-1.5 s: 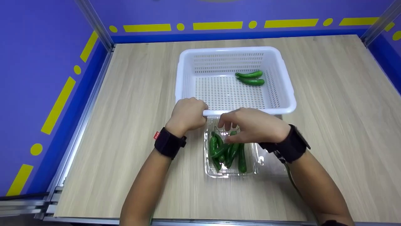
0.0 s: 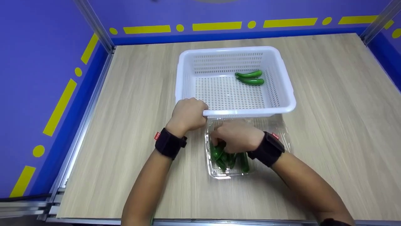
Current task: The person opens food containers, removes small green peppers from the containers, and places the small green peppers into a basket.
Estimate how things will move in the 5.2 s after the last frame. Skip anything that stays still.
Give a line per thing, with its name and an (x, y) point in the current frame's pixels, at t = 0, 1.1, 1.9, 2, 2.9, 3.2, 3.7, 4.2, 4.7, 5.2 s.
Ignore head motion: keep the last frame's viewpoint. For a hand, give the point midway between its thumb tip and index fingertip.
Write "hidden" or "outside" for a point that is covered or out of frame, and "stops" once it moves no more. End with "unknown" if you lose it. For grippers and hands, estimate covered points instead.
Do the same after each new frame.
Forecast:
small green pepper: (218, 151) (220, 140) (221, 133) (220, 132) (223, 129) (228, 124) (233, 118) (236, 116) (249, 103) (250, 95)
right hand: (225, 148) (226, 143) (224, 138) (224, 138) (225, 134) (229, 129) (235, 124) (238, 121) (250, 108) (252, 100)

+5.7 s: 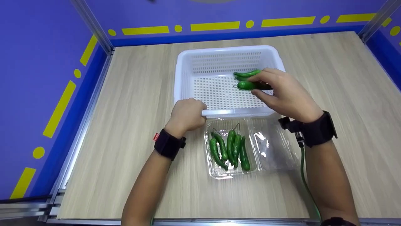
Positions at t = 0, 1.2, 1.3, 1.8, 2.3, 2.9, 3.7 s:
right hand: (252, 91) (247, 97) (247, 97) (247, 96) (247, 97) (247, 93) (250, 91)

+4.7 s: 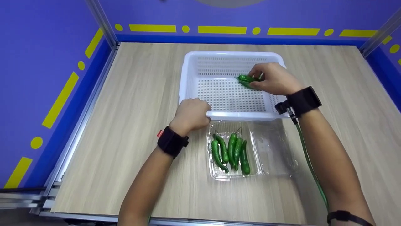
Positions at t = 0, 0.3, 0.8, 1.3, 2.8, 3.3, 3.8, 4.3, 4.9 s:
small green pepper: (250, 79) (249, 79) (244, 84) (246, 90) (248, 89) (252, 90) (255, 91) stops
right hand: (251, 85) (250, 84) (247, 90) (248, 94) (251, 93) (253, 92) (252, 85) (260, 73) (269, 68)

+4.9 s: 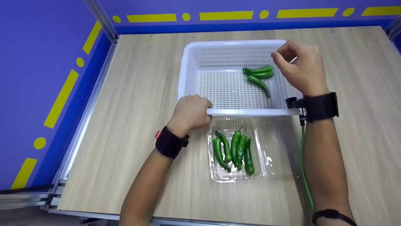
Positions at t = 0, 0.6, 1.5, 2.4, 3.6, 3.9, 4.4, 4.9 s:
right hand: (276, 59) (270, 60) (272, 63) (269, 66) (266, 68) (264, 72) (261, 74) (259, 76)

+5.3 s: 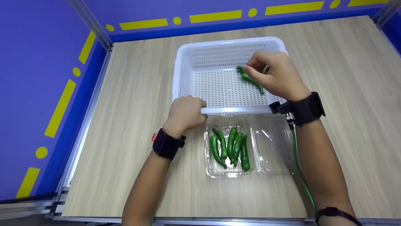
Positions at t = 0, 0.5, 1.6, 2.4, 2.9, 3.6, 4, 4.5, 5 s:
right hand: (249, 74) (247, 75) (245, 77) (236, 96) (229, 115) (217, 140) (219, 145) stops

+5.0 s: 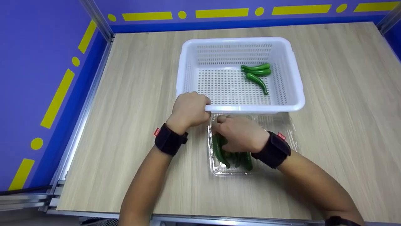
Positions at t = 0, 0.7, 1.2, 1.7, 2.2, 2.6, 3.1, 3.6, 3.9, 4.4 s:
small green pepper: (222, 140) (222, 138) (222, 137) (222, 136) (224, 134) (226, 131) (235, 122) (244, 113) (247, 99) (256, 79)
right hand: (223, 143) (228, 139) (231, 140) (230, 142) (228, 139) (231, 136) (235, 128) (249, 110) (255, 97) (269, 83)

